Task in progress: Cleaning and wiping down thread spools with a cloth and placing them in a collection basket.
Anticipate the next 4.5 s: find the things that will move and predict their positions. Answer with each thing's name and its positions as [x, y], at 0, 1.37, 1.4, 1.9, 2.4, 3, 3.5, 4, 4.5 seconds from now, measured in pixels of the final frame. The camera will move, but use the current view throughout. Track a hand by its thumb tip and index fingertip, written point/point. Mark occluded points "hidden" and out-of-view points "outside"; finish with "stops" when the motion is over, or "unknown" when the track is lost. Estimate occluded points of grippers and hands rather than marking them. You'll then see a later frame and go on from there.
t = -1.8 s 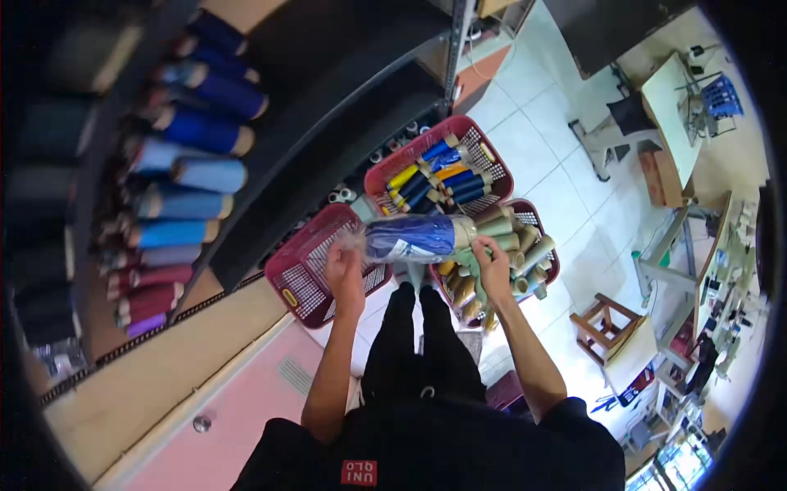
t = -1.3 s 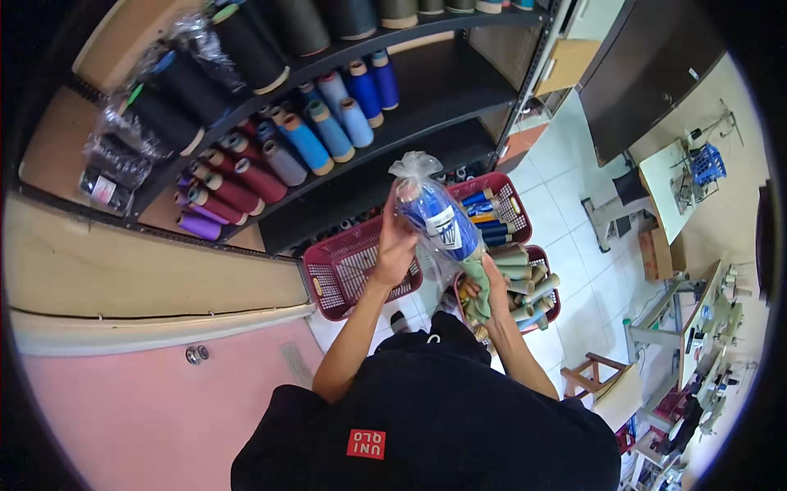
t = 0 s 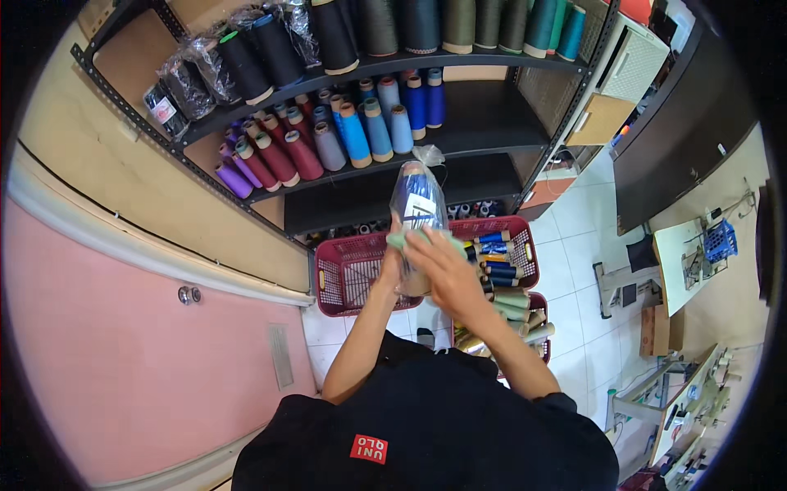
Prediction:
blue thread cone in clear plastic wrap: [418, 221] [420, 221] [419, 221] [428, 236] [406, 222] [433, 240] [416, 223] [407, 230] [400, 220]
light green cloth: [424, 242] [425, 261] [424, 269] [473, 159] [416, 276] [444, 165] [427, 246] [470, 203] [414, 263]
left hand: [393, 215]/[426, 214] [392, 212]/[428, 214] [389, 210]/[426, 212] [408, 224]/[438, 228] [380, 215]/[417, 215] [402, 222]/[439, 226] [388, 214]/[429, 216] [373, 216]/[420, 218] [370, 217]/[412, 213]
right hand: [432, 274]/[408, 247] [443, 288]/[421, 266] [443, 295]/[421, 274] [499, 189]/[486, 155] [443, 298]/[416, 279] [476, 186]/[451, 152] [443, 275]/[420, 247] [501, 234]/[476, 196] [444, 288]/[408, 266]

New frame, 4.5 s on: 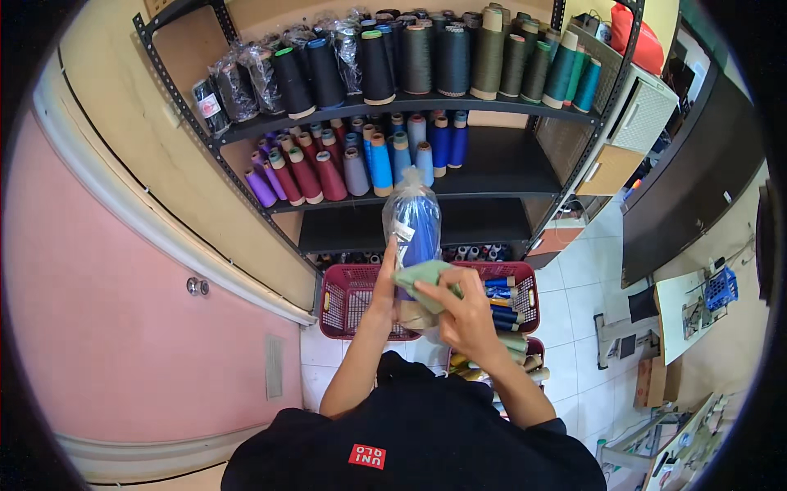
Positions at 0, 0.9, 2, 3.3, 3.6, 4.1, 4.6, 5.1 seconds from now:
blue thread cone in clear plastic wrap: [414, 245] [422, 261] [433, 267] [409, 244] [415, 243] [422, 264] [420, 241] [439, 267]
light green cloth: [424, 282] [418, 203] [434, 206] [412, 278] [441, 322] [421, 209] [424, 313] [450, 224]
left hand: [388, 239]/[426, 241] [396, 243]/[429, 242] [413, 252]/[439, 257] [376, 243]/[414, 239] [379, 232]/[425, 229] [395, 244]/[431, 242] [392, 234]/[437, 242] [408, 247]/[449, 251]
right hand: [449, 309]/[419, 283] [441, 225]/[419, 189] [466, 235]/[440, 197] [433, 317]/[407, 288] [489, 335]/[446, 315] [445, 242]/[417, 215] [454, 350]/[420, 326] [466, 263]/[447, 234]

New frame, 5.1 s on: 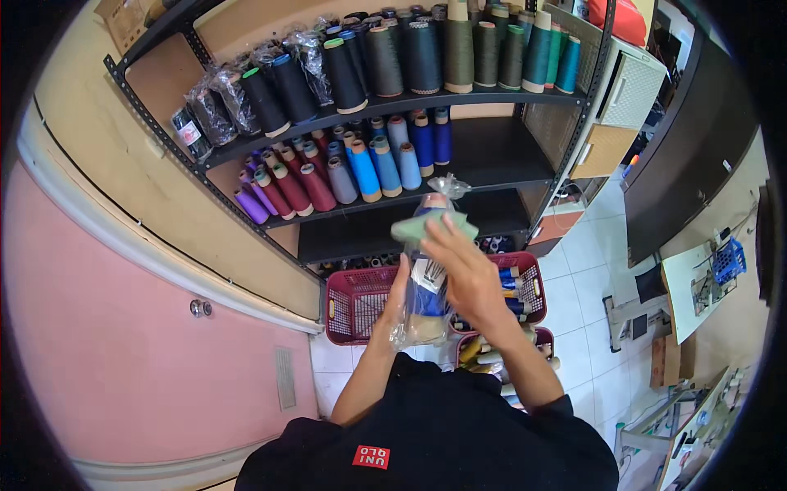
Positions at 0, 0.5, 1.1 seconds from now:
blue thread cone in clear plastic wrap: [428, 270] [432, 232] [424, 214]
light green cloth: [430, 228] [439, 291] [485, 271]
left hand: [394, 253]/[438, 252] [405, 222]/[451, 227] [405, 213]/[425, 212]
right hand: [451, 267]/[427, 240] [458, 328]/[433, 307] [502, 268]/[491, 253]

